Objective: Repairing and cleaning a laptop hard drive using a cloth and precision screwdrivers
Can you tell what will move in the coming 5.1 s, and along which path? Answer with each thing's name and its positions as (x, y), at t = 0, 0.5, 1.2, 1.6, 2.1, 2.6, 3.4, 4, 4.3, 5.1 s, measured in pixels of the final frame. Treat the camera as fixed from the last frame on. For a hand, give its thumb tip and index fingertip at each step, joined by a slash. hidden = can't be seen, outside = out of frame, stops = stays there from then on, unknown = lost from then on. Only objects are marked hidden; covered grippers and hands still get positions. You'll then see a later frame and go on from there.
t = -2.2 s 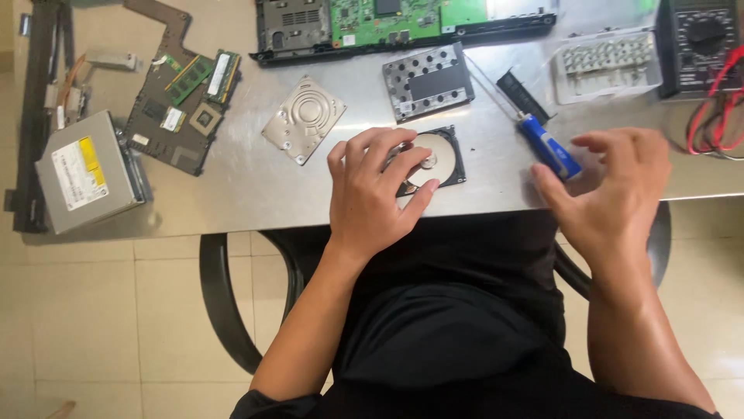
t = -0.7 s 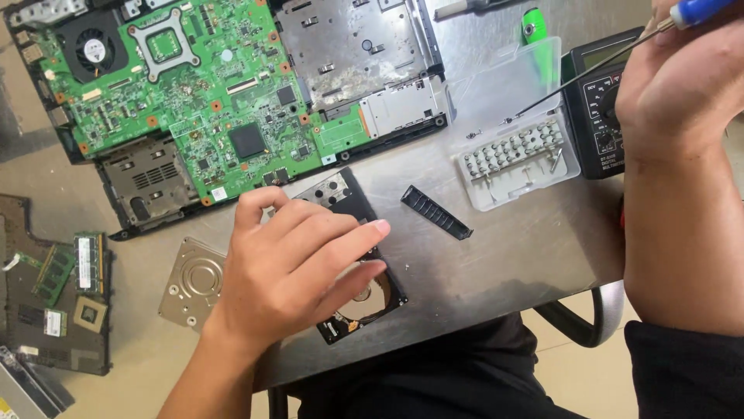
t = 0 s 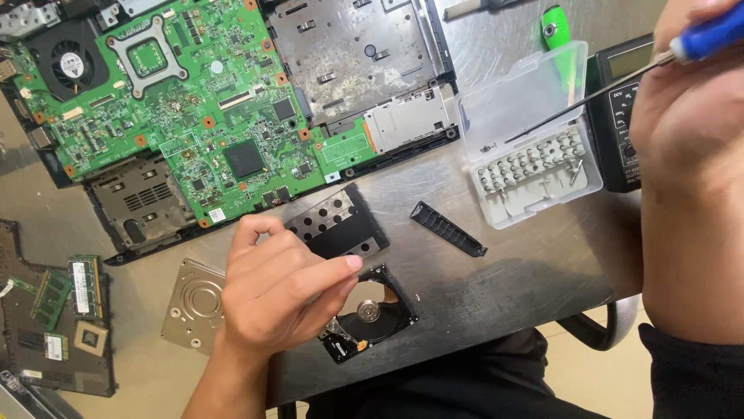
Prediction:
blue-handled screwdriver: (674, 54) (625, 71) (644, 36) (661, 22) (686, 25) (684, 27) (520, 110) (401, 338) (389, 410) outside
tiny screw: hidden hidden (478, 152) (494, 152) (508, 153) (493, 145) (364, 295) (268, 408) outside (291, 384)
left hand: (352, 269)/(356, 260) (350, 267)/(355, 260) (344, 252)/(346, 249) (461, 160)/(463, 132) (488, 153)/(480, 147) (489, 151)/(485, 141) (273, 359)/(266, 360) outside/(274, 406) outside/(279, 407) (282, 403)/(288, 384)
right hand: outside/(709, 25) (734, 25)/(645, 34) (741, 4)/outside outside outside outside (598, 34)/(549, 19) (491, 205)/(446, 170) (481, 238)/(439, 196) (503, 289)/(460, 213)

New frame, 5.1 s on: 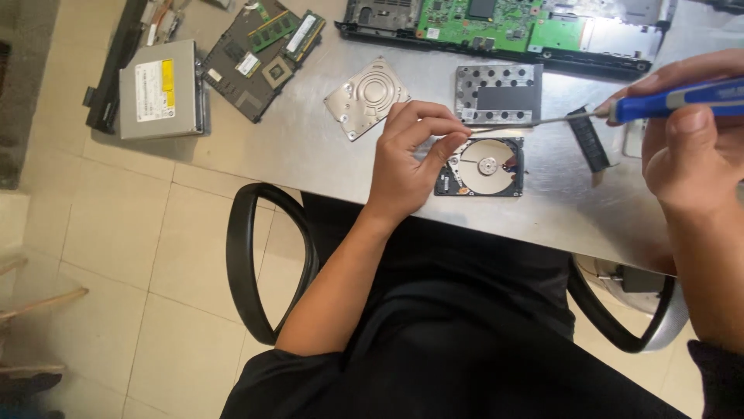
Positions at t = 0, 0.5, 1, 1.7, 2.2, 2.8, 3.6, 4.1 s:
blue-handled screwdriver: (618, 111) outside (712, 194) (658, 213) stops
green precision screwdriver: outside outside outside outside outside (569, 159) (557, 170) (555, 170)
tiny screw: (470, 133) hidden hidden hidden hidden (476, 152) (478, 156) (470, 153)
left hand: (462, 135)/(466, 133) (477, 133)/(473, 131) (480, 138)/(472, 136) (471, 145)/(464, 143) (466, 139)/(472, 140) (471, 154)/(469, 153) (475, 157)/(473, 154) (476, 155)/(476, 141)
right hand: (697, 108)/(672, 73) (700, 200)/outside (640, 204)/(661, 195) outside outside (608, 168)/(646, 163) (584, 178)/(639, 177) (577, 179)/(634, 180)

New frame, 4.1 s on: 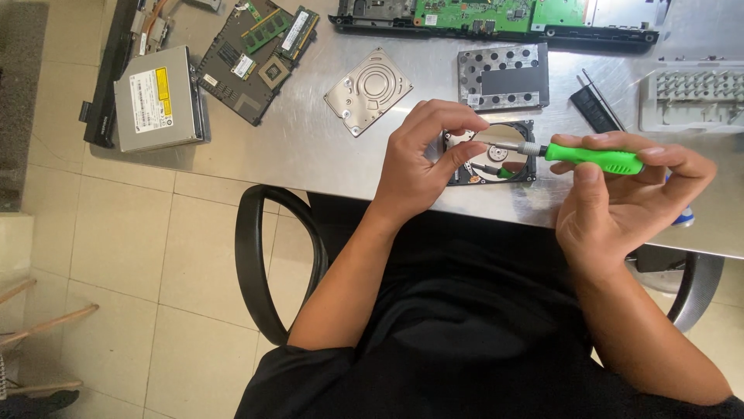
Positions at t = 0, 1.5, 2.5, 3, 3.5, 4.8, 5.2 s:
green precision screwdriver: (566, 154) (538, 136) (517, 119) (525, 116) (528, 115) (524, 124) (521, 128)
left hand: (483, 145)/(482, 130) (477, 150)/(482, 142) (487, 151)/(487, 149) (489, 153)/(490, 150) (486, 156)/(487, 154) (488, 156)/(499, 146) (500, 152)/(504, 139)
right hand: (590, 161)/(651, 158) (528, 136)/(568, 113) (493, 132)/(521, 96) (500, 125)/(527, 96) (501, 124)/(531, 96) (513, 131)/(542, 114) (505, 141)/(537, 116)

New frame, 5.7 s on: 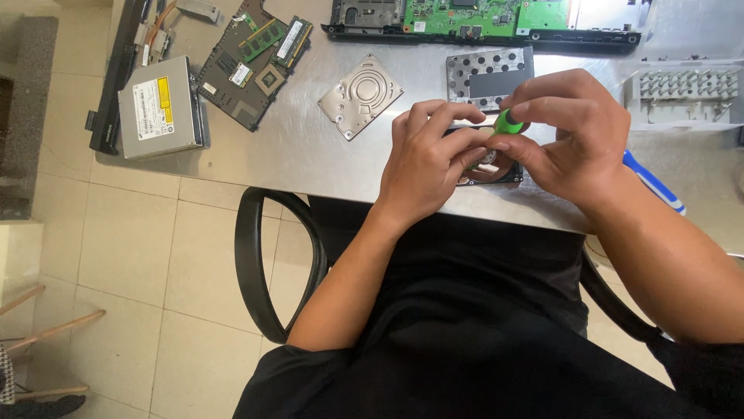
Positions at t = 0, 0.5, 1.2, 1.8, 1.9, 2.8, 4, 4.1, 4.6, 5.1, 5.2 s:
left hand: (488, 151)/(491, 139) (487, 152)/(486, 142) (486, 152)/(487, 141) (484, 149)/(490, 136) (489, 151)/(489, 137) (488, 148)/(489, 138) (485, 187)/(482, 169) (493, 195)/(486, 165) (504, 200)/(490, 164) stops
right hand: (491, 142)/(521, 111) (493, 140)/(523, 109) (495, 140)/(523, 112) (491, 136)/(522, 107) (492, 139)/(523, 107) (507, 133)/(520, 110) (515, 124)/(521, 108) (503, 130)/(522, 111) (506, 131)/(524, 114) (516, 132)/(523, 117) (516, 127)/(526, 117)

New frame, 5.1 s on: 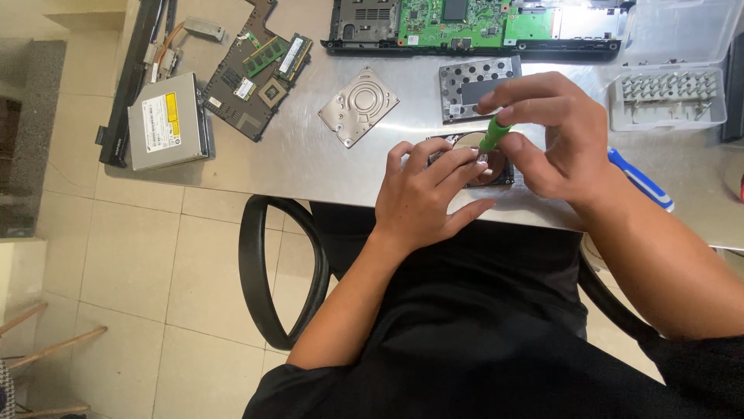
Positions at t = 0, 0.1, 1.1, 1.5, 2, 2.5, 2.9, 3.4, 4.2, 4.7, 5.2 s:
right hand: (503, 134)/(508, 119) (503, 129)/(511, 119) (500, 137)/(504, 123) (493, 144)/(509, 121) (504, 131)/(500, 117) (483, 144)/(523, 120) (489, 143)/(509, 129) (491, 141)/(515, 126) (495, 143)/(506, 119) (492, 139)/(506, 123) (496, 146)/(510, 121)

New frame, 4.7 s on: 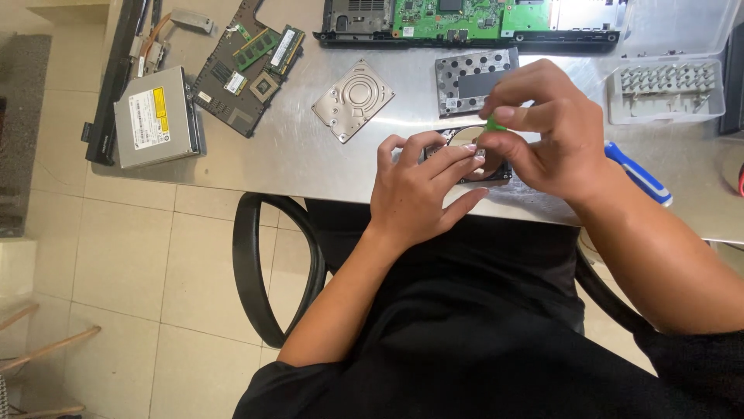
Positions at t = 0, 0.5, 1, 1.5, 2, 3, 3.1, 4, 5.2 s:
right hand: (490, 132)/(504, 116) (495, 140)/(509, 114) (491, 133)/(496, 120) (498, 129)/(511, 112) (500, 124)/(507, 109) (503, 118)/(516, 110) (493, 131)/(525, 111) (495, 141)/(496, 113) (495, 122)/(516, 114)

